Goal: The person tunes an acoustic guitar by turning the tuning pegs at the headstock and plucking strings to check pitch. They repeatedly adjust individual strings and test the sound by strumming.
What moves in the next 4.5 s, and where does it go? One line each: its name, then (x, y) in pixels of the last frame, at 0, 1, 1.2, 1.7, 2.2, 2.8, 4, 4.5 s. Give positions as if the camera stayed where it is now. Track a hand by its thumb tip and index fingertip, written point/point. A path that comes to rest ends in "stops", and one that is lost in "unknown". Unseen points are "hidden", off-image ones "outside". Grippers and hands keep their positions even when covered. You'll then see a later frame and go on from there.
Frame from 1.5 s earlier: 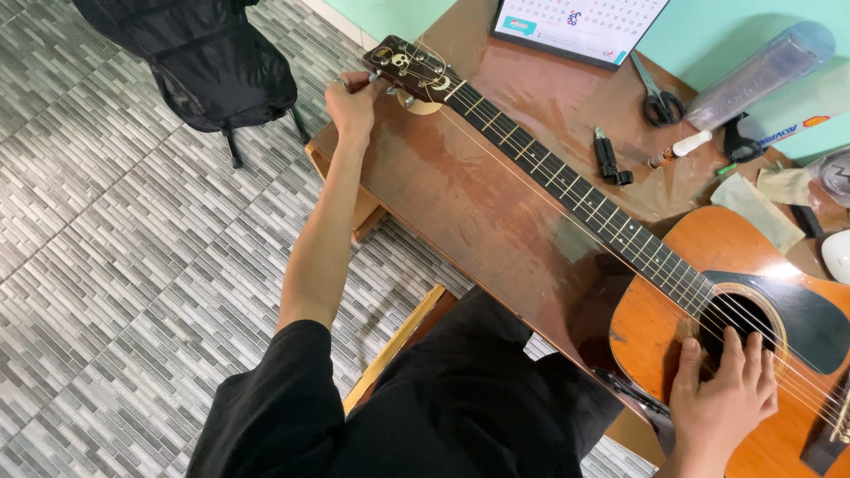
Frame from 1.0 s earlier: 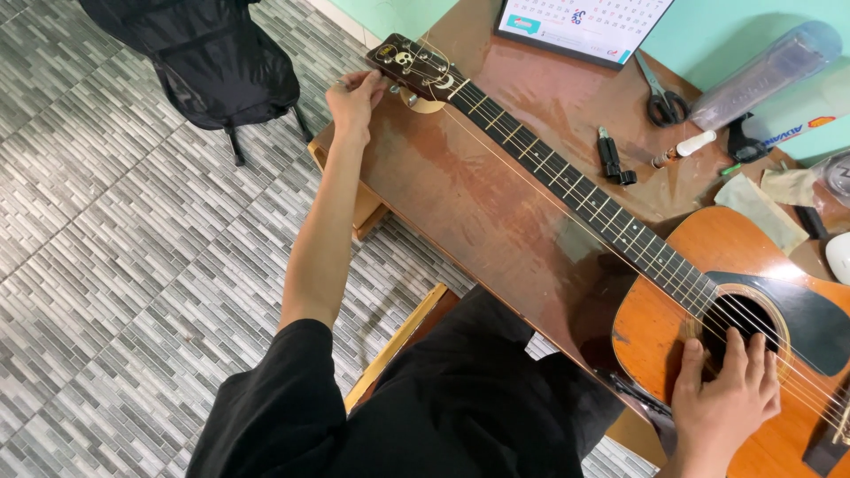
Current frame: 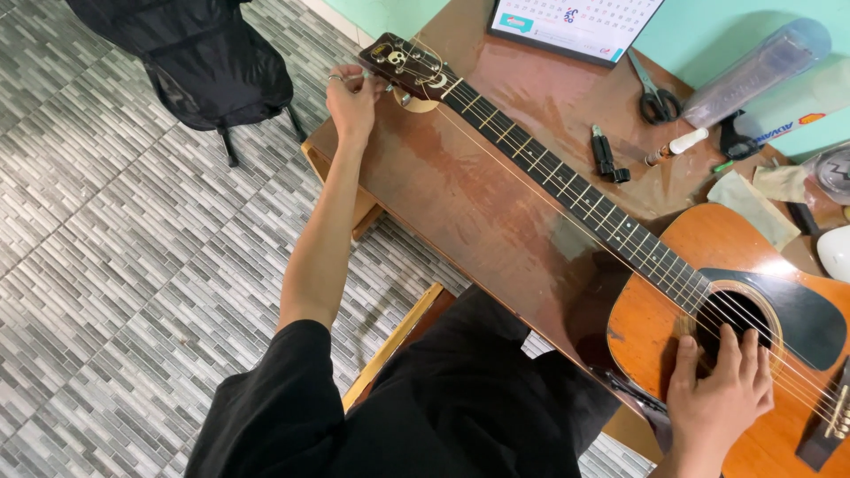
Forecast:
left hand: (367, 76)/(362, 74) (375, 81)/(369, 75) (369, 70)/(376, 78) (374, 74)/(376, 80) (369, 74)/(375, 89) (367, 90)/(372, 84) stops

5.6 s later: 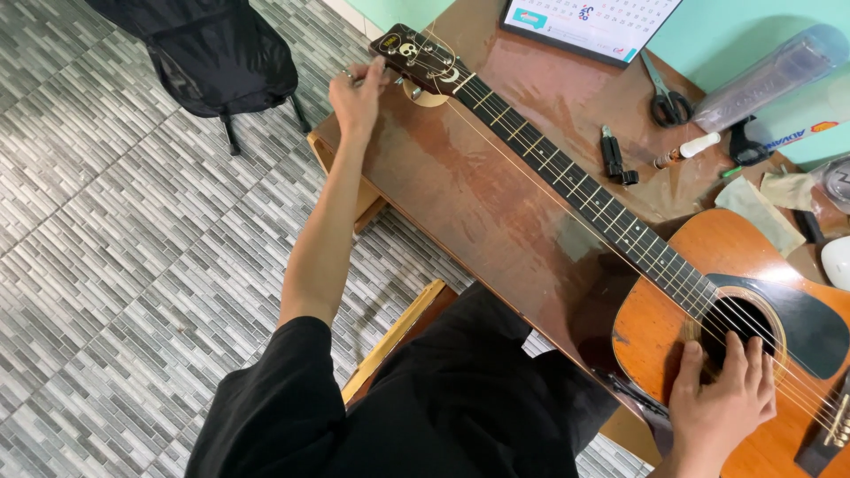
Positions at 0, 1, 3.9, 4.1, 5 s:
right hand: (695, 344)/(735, 333) (696, 343)/(733, 332) (728, 348)/(736, 347) stops

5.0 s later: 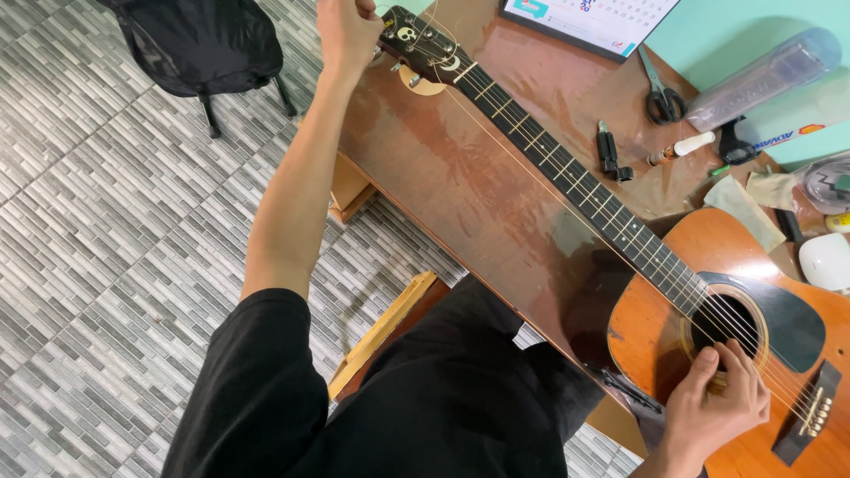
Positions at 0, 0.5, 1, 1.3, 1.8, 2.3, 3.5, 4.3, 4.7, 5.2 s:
loose bronze guitar string: (560, 195) (561, 204) (582, 223) (590, 236) (616, 259) (615, 258) (564, 181) (556, 194) stops
left hand: (365, 20)/(368, 14) (360, 26)/(366, 19) (366, 27)/(361, 29) (351, 21)/(353, 23) (362, 21)/(366, 18) (360, 7)/(362, 14) (319, 27)/(328, 35) (375, 20)/(391, 22) (394, 15)/(385, 36) (382, 31)/(388, 20)
right hand: (711, 348)/(713, 347) (725, 345)/(744, 342) (398, 23)/(388, 2) (382, 20)/(373, 20) (399, 8)/(392, 14) (395, 21)/(391, 21) (413, 21)/(408, 18) (701, 276)/(707, 268) (711, 372)/(735, 364) (701, 354)/(730, 346)

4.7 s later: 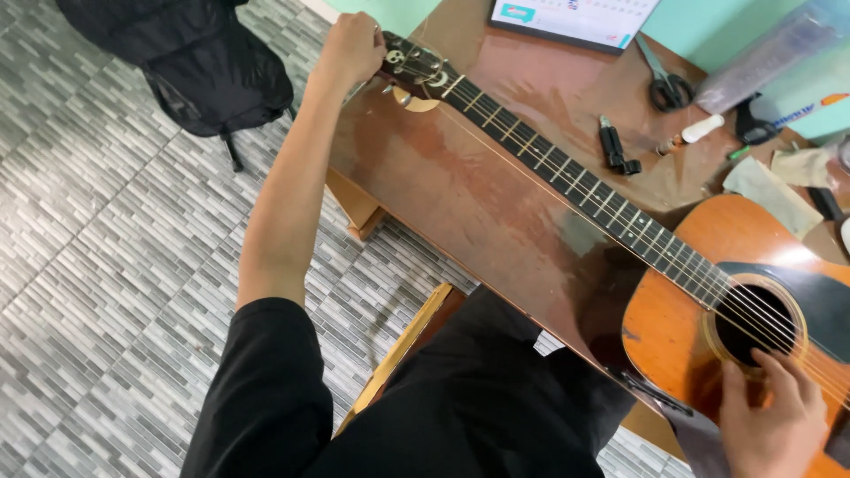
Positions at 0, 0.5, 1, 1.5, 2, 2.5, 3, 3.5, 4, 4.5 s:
left hand: (376, 40)/(370, 60) (367, 55)/(370, 45) (366, 52)/(379, 53) (436, 63)/(421, 52) (400, 61)/(396, 83) (395, 85)/(396, 86) (406, 86)/(407, 85) (399, 87)/(395, 82) (394, 75)/(391, 85) (400, 77)/(396, 78)
right hand: (734, 362)/(760, 351) (720, 343)/(751, 333) (760, 321)/(762, 325) (653, 260)/(652, 254) (660, 257)/(660, 251) (754, 325)/(753, 316) (569, 188)/(570, 185) (448, 100)/(451, 98) (436, 95)/(435, 99) (439, 86)/(435, 85)

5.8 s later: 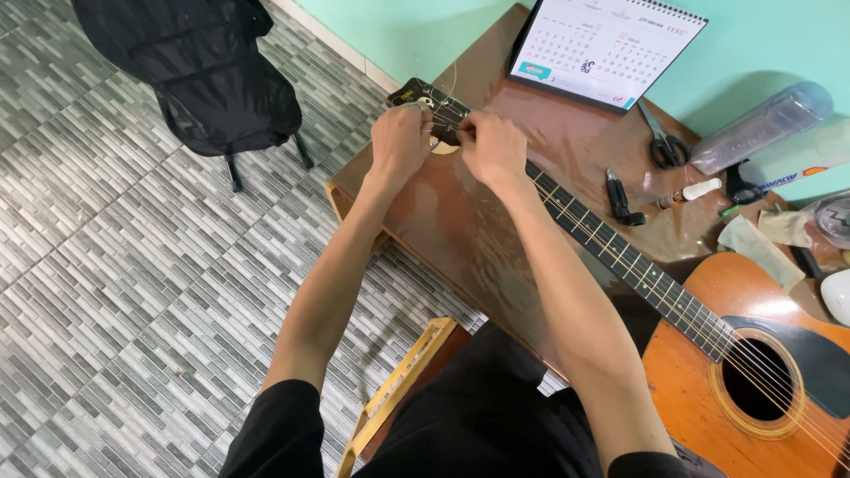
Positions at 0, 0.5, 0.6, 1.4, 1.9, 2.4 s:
loose bronze guitar string: (584, 247) (585, 248) (585, 251) (578, 238) (581, 243) (614, 262)
left hand: (426, 129)/(422, 129) (431, 124)/(426, 122) (432, 128)/(428, 126) (441, 126)/(433, 123) (438, 119)/(439, 127) (439, 125)/(441, 120)
right hand: (463, 134)/(460, 132) (461, 133)/(460, 130) (460, 133)/(457, 130) (458, 128)/(459, 127) (468, 130)/(465, 131) (490, 139)/(484, 148)

